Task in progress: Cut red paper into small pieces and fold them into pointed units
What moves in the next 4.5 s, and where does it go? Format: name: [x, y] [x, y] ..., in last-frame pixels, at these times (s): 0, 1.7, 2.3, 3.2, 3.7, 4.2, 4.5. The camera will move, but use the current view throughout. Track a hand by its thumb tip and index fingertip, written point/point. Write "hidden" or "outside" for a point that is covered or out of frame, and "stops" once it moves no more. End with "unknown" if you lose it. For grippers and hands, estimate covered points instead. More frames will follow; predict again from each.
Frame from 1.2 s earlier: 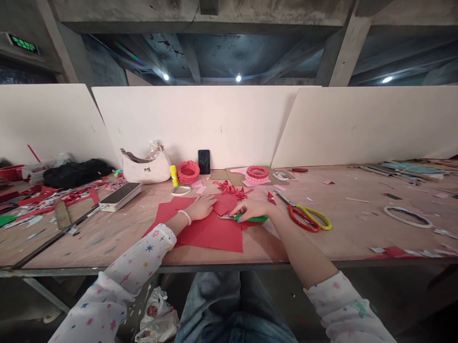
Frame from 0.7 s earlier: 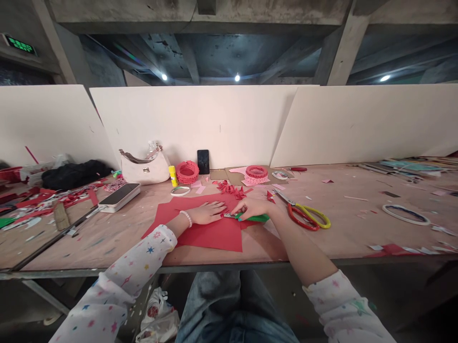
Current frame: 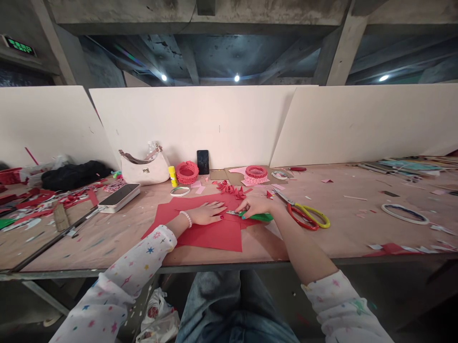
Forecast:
green utility knife: hidden [247, 215] [242, 214] [239, 210] stops
left hand: [223, 218]/[228, 208] [219, 213]/[227, 207] [219, 213]/[224, 204] stops

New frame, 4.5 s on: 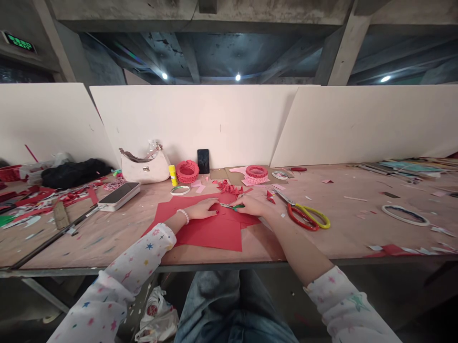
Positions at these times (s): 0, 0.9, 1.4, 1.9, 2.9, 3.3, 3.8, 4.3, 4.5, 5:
green utility knife: [240, 207] [240, 206] [241, 204] [267, 211] stops
small red paper piece: hidden [216, 200] [216, 199] [215, 198] [222, 198] [223, 194] [225, 193] [225, 196] stops
left hand: [218, 212]/[221, 203] [215, 208]/[218, 197] [214, 206]/[219, 195] [207, 200]/[214, 196] [212, 200]/[220, 196] [220, 199]/[219, 204] [220, 198]/[220, 201] [221, 200]/[220, 205] stops
right hand: [239, 209]/[228, 207] [238, 209]/[228, 207] [240, 208]/[230, 205] [225, 214]/[218, 201] [231, 197]/[228, 197] [230, 197]/[227, 192] [228, 198]/[227, 182] [226, 204]/[224, 184] stops

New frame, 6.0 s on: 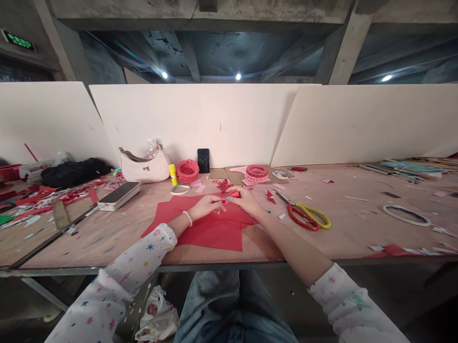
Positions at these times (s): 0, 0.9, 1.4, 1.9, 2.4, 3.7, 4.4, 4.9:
small red paper piece: [229, 196] [228, 202] [228, 204] stops
left hand: [226, 202]/[227, 209] [223, 200]/[225, 201] stops
right hand: [229, 198]/[227, 192] [227, 199]/[226, 199] stops

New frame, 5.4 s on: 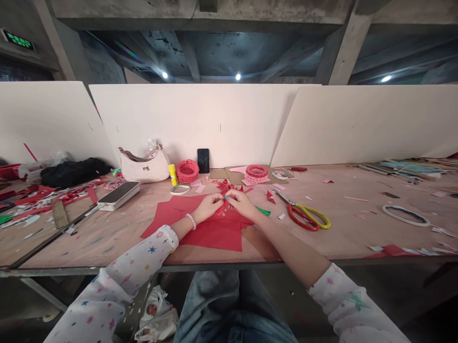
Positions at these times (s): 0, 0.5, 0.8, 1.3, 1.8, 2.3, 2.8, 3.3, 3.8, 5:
small red paper piece: [225, 203] [226, 203] [227, 202] [221, 197] [221, 193] [221, 197] [219, 196] [221, 195] [225, 201] [225, 202]
left hand: [225, 202]/[225, 205] [223, 204]/[223, 207] [223, 204]/[222, 207] [216, 194]/[219, 197] [225, 199]/[229, 196] [221, 193]/[229, 189] [210, 184]/[222, 187] [221, 197]/[225, 203] [222, 203]/[223, 209] [222, 206]/[225, 208]
right hand: [228, 198]/[225, 200] [228, 198]/[226, 200] [232, 195]/[230, 197] [231, 199]/[224, 195] [227, 197]/[224, 200] [224, 204]/[223, 210] [224, 203]/[223, 209] [228, 202]/[228, 203] [230, 202]/[226, 203] [230, 206]/[227, 208]

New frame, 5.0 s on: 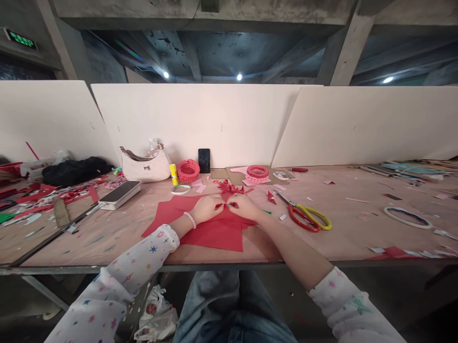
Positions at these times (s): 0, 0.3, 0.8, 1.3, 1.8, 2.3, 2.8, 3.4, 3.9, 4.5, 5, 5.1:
right hand: [231, 206]/[227, 209] [233, 205]/[230, 208] [233, 203]/[227, 203] [230, 205]/[224, 206] [228, 204]/[228, 201] [228, 203]/[228, 201] [228, 203]/[228, 201] [228, 203]/[228, 201] [229, 199]/[228, 200] [230, 196]/[228, 197] [231, 202]/[228, 204] [230, 203]/[228, 205]

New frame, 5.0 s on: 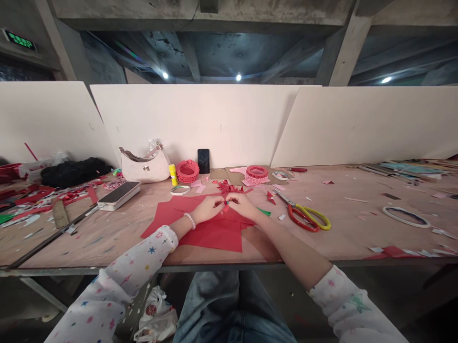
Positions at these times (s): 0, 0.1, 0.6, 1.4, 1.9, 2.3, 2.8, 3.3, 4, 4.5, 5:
right hand: [231, 203]/[228, 204] [230, 203]/[228, 205] [231, 199]/[228, 200] [230, 201]/[229, 205] [230, 201]/[228, 205] [230, 201]/[229, 205] [223, 211]/[221, 200] [229, 202]/[224, 200] stops

